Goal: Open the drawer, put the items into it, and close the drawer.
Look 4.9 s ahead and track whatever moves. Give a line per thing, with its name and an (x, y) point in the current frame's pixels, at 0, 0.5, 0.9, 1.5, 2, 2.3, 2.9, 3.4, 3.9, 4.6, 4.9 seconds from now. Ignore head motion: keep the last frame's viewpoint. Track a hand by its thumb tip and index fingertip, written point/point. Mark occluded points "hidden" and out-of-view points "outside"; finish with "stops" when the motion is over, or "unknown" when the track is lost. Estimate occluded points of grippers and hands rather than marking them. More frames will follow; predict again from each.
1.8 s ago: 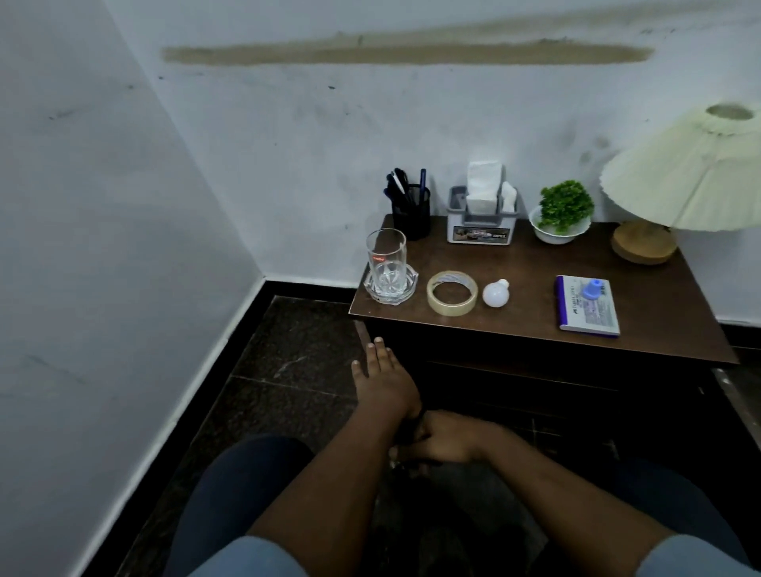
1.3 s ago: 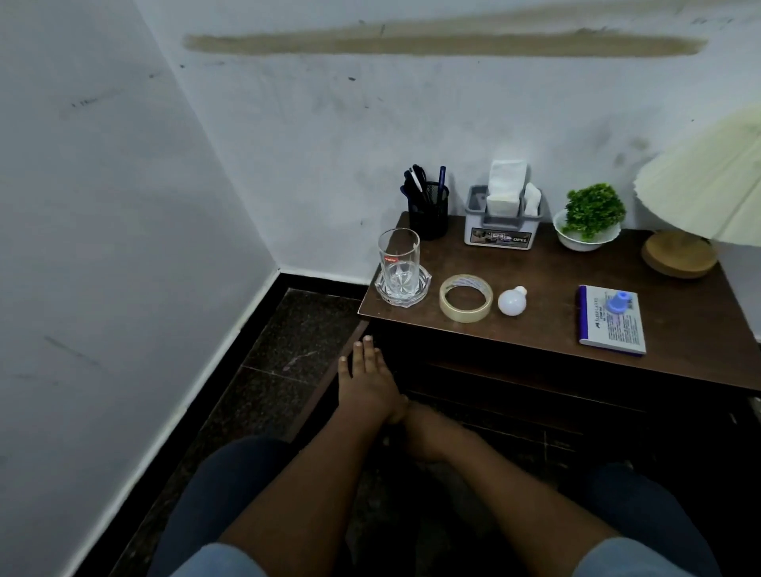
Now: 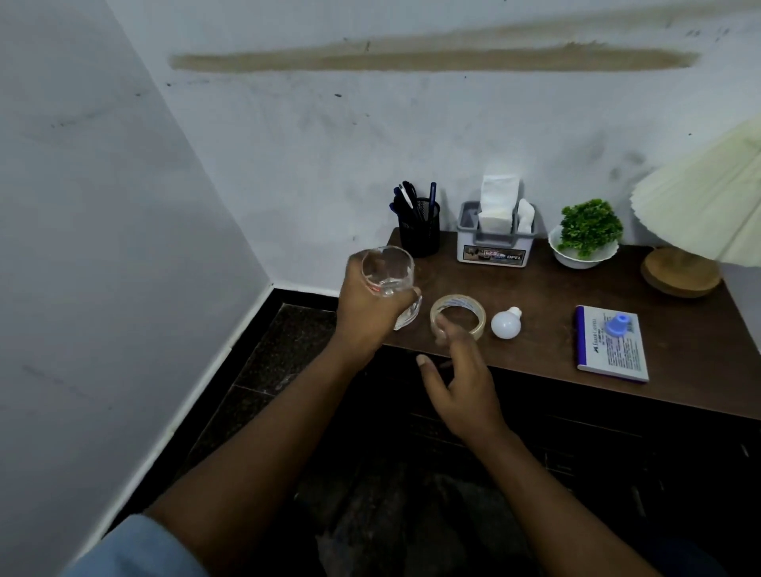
clear drinking glass: (389, 275) (446, 372) (435, 391) (505, 418) (477, 393) (470, 378) (420, 356) (419, 356) (418, 352) (413, 356) hidden
clear glass ashtray: (404, 310) (395, 303) (392, 321) (421, 430) (412, 365) (411, 357) (418, 366) (419, 368) (421, 361) (419, 362) hidden
left hand: (419, 293)/(383, 255) (405, 305)/(383, 275) (403, 346)/(385, 338) (438, 460)/(418, 455) (431, 385)/(412, 383) (428, 377)/(403, 369) (423, 381)/(396, 365) (422, 379)/(399, 373) (415, 374)/(398, 369) (429, 393)/(418, 371) (444, 370)/(434, 369)
right hand: (422, 357)/(438, 316) (420, 373)/(459, 316) (410, 402)/(423, 341) (476, 381)/(469, 394) (475, 366)/(468, 379) (480, 369)/(469, 371) (432, 360)/(426, 360) (412, 364)/(411, 361) (429, 367)/(423, 366) (426, 397)/(428, 389) (481, 361)/(478, 369)

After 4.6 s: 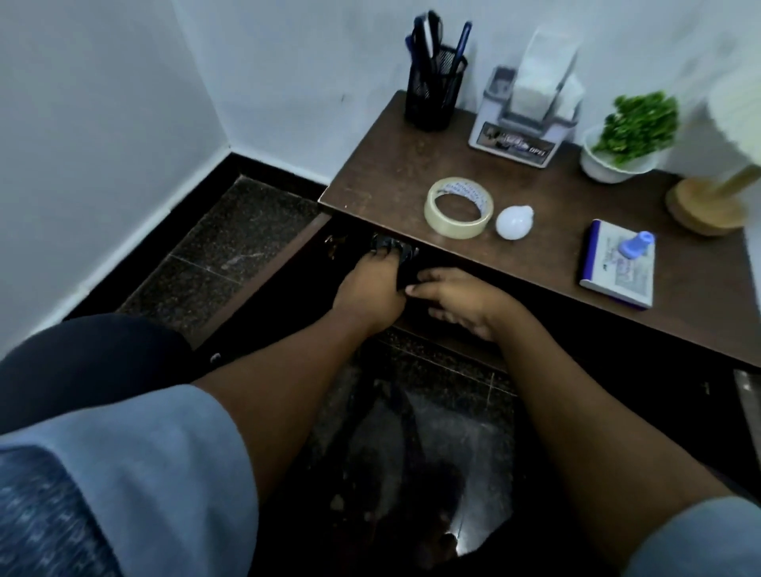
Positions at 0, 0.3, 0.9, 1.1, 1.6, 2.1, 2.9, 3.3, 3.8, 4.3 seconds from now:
roll of beige tape: (459, 207) (459, 207) (452, 211) (448, 224) (434, 313) (430, 281) (436, 271) stops
small white light bulb: (515, 222) (515, 222) (506, 220) (525, 212) (500, 344) (483, 302) (479, 285) stops
left hand: (405, 288)/(396, 263) (435, 259)/(423, 256) (445, 239)/(434, 217) (432, 256)/(424, 236) (429, 343)/(417, 330) (426, 302)/(419, 299) (430, 296)/(424, 294) (439, 314)/(429, 289) (479, 307)/(477, 305) (575, 301)/(576, 258)
right hand: (402, 290)/(405, 284) (483, 254)/(477, 263) (488, 229)/(514, 204) (516, 204)/(533, 204) (492, 307)/(516, 344) (481, 308)/(477, 296) (472, 295)/(485, 292) (474, 301)/(488, 289) (499, 323)/(506, 319) (673, 269)/(668, 236)

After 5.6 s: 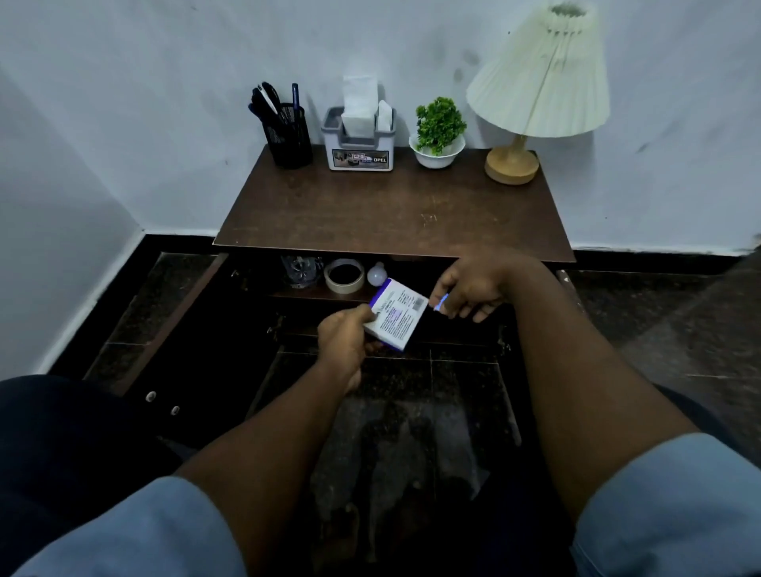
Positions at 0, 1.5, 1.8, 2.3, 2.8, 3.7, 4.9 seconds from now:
white and purple stamp pad box: (396, 313) (410, 279) (412, 280) stops
small blue bottle: (442, 302) (435, 277) (439, 278) (448, 278) stops
dark wooden cabinet door: (190, 351) (190, 351) (190, 351) (190, 351) (190, 351) (203, 350) (290, 286)
left hand: (374, 317)/(375, 315) (396, 289)/(386, 288) (397, 291)/(389, 287) (402, 295)/(395, 289) (404, 307)/(401, 295) (232, 296)/(190, 296) (366, 297)/(372, 233)
right hand: (445, 310)/(435, 308) (438, 282)/(441, 284) (442, 282)/(443, 281) (451, 280)/(456, 286) (454, 276)/(461, 282) (285, 276)/(295, 266) (374, 288)/(390, 305)

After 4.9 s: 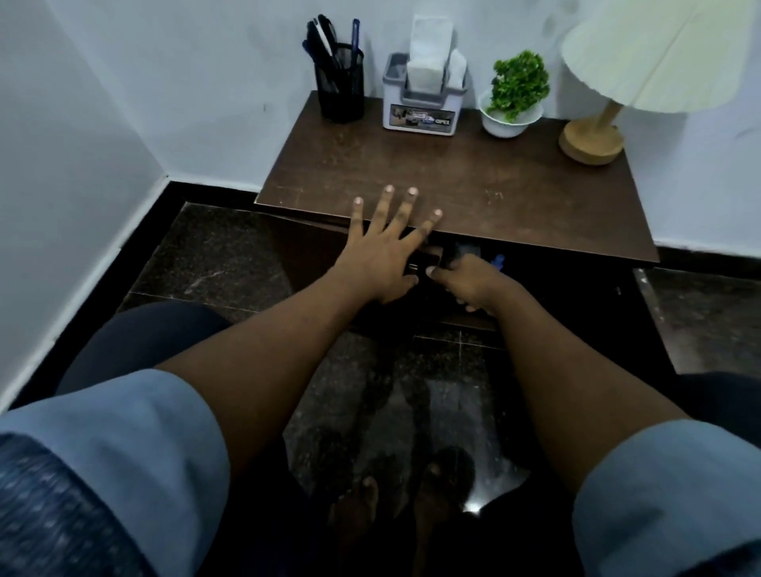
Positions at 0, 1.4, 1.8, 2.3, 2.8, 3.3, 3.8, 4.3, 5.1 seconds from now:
dark wooden cabinet door: (648, 333) (544, 353) (519, 326) (553, 294) (540, 290) (540, 290) (540, 290) (540, 290) hidden
left hand: (417, 278)/(434, 208) (597, 332)/(591, 246) (544, 313)/(547, 225) (445, 277)/(462, 197) (432, 267)/(436, 186) (431, 250)/(441, 183) (432, 248)/(447, 181) (393, 159)/(376, 122) (405, 119)/(392, 93)
right hand: (425, 268)/(439, 288) (582, 307)/(587, 322) (568, 271)/(560, 307) (486, 243)/(492, 238) (442, 263)/(463, 201) (459, 245)/(462, 189) (459, 249)/(463, 195) (440, 147)/(460, 122) (411, 138)/(464, 112)

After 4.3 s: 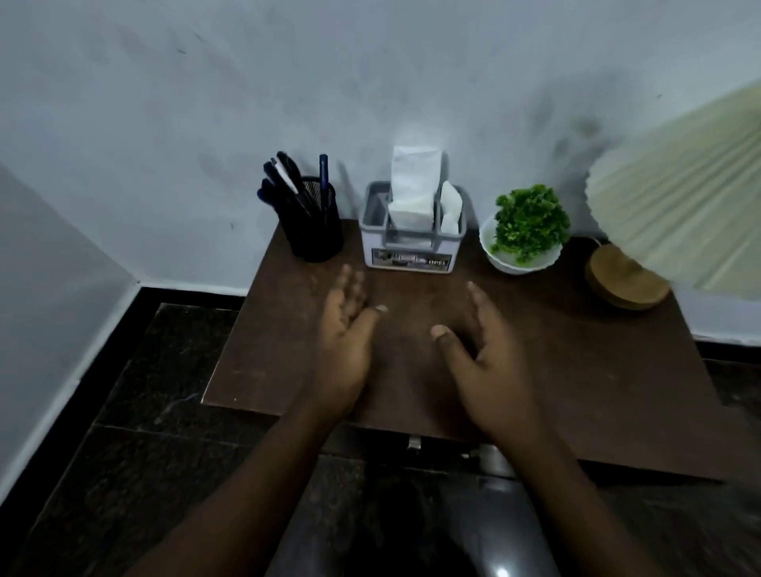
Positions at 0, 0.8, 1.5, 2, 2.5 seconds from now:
left hand: (378, 319)/(355, 273) (390, 275)/(373, 233) (352, 251)/(301, 244) (339, 233)/(265, 206) (358, 272)/(297, 245)
right hand: (436, 329)/(460, 283) (399, 295)/(464, 253) (421, 305)/(471, 263) (419, 294)/(470, 258) (434, 310)/(479, 268)

